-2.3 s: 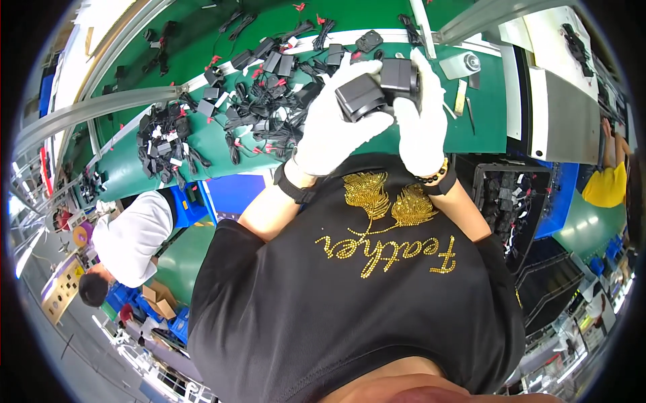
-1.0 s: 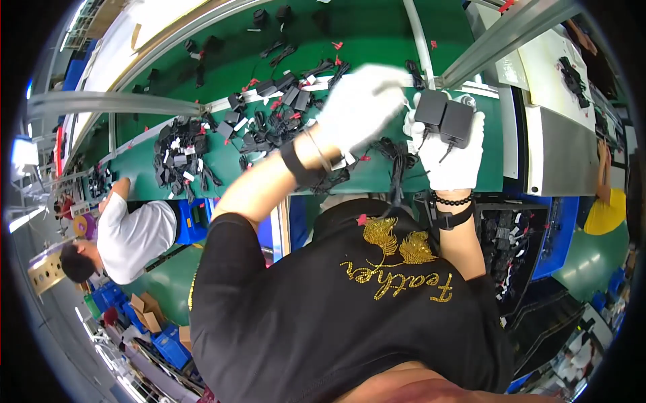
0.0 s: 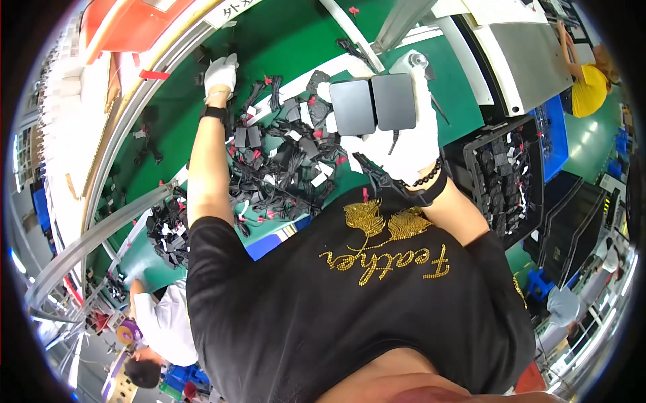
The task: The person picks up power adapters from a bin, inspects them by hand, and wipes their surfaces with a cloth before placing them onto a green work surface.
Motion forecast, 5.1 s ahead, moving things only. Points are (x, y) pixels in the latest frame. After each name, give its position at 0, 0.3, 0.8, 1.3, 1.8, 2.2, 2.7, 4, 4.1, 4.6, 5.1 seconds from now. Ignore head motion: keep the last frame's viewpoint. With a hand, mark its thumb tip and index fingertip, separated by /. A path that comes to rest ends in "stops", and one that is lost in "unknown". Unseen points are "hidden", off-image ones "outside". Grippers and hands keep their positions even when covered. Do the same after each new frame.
black power adapter with cable: (352, 107) (363, 128) (445, 143) (499, 158) (532, 171) (524, 167) (506, 167) (549, 142) (533, 134) (567, 160) (507, 126)
black power adapter with cable: (394, 101) (402, 122) (480, 148) (550, 183) (536, 222) (516, 221) (504, 220) hidden hidden hidden hidden
black power adapter with cable: (220, 52) (255, 79) hidden hidden hidden hidden hidden hidden hidden hidden hidden
left hand: (235, 56)/(233, 66) (276, 95)/(270, 102) (409, 147)/(390, 142) (497, 139)/(478, 123) (531, 180)/(528, 167) (529, 173)/(521, 157) (508, 175)/(503, 160) (423, 186)/(423, 172) (421, 188)/(421, 174) (424, 182)/(426, 168) (420, 182)/(421, 170)
right hand: (398, 82)/(362, 71) (427, 95)/(364, 90) (340, 153)/(327, 159) (539, 217)/(559, 160) (525, 232)/(546, 212) (574, 242)/(587, 234) (505, 234)/(503, 227) (545, 143)/(554, 137) (529, 134)/(537, 128) (563, 152)/(573, 158) (505, 131)/(515, 121)

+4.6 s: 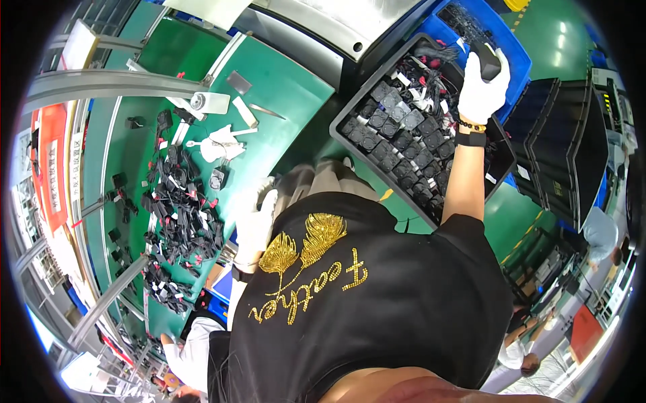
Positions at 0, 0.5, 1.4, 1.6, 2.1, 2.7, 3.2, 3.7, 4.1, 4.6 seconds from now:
black power adapter with cable: (486, 60) (404, 68) hidden hidden hidden hidden hidden hidden hidden hidden
black power adapter with cable: hidden hidden hidden hidden (154, 167) (141, 181) (129, 244) (157, 219) (173, 202) (174, 209)
black power adapter with cable: hidden hidden hidden hidden hidden hidden (142, 213) (153, 192) (153, 198) (153, 203)
left hand: (272, 196)/(268, 182) (273, 196)/(270, 183) (279, 199)/(274, 185) (196, 199)/(191, 191) (152, 178)/(152, 177) (144, 181)/(139, 179) (123, 246)/(123, 235) (141, 228)/(144, 197) (162, 214)/(162, 187) (157, 214)/(159, 193)
right hand: (470, 53)/(496, 53) (405, 75)/(410, 55) (443, 74)/(443, 65) (425, 50)/(427, 49) (151, 103)/(152, 91) (142, 144)/(145, 143) (146, 228)/(133, 198) (152, 205)/(141, 175) (166, 208)/(137, 180) (160, 211)/(141, 193)

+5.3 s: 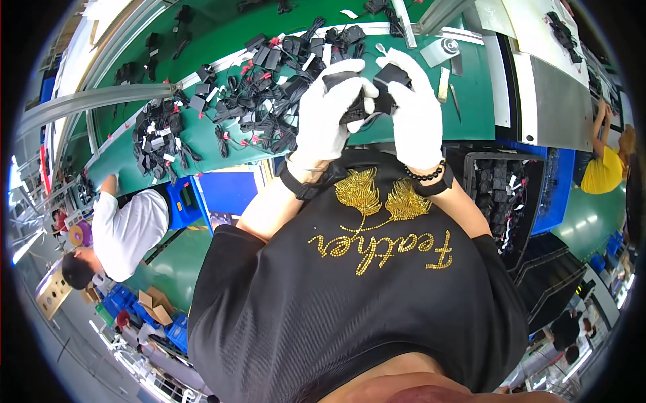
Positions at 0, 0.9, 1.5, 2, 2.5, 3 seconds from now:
black power adapter with cable: (345, 94) (328, 100) (343, 47) (394, 52) (556, 171) hidden
black power adapter with cable: (391, 86) (357, 78) (369, 51) (431, 57) (566, 195) (544, 214)
black power adapter with cable: hidden hidden hidden outside (308, 11) (288, 49)
left hand: (353, 84)/(356, 67) (309, 67)/(335, 75) (343, 12)/(350, 6) outside (284, 17)/(282, 17) (298, 60)/(286, 46)
right hand: (395, 88)/(392, 60) (365, 65)/(363, 51) (372, 45)/(365, 26) (457, 53)/(411, 28) (583, 209)/(571, 162) (546, 202)/(548, 211)

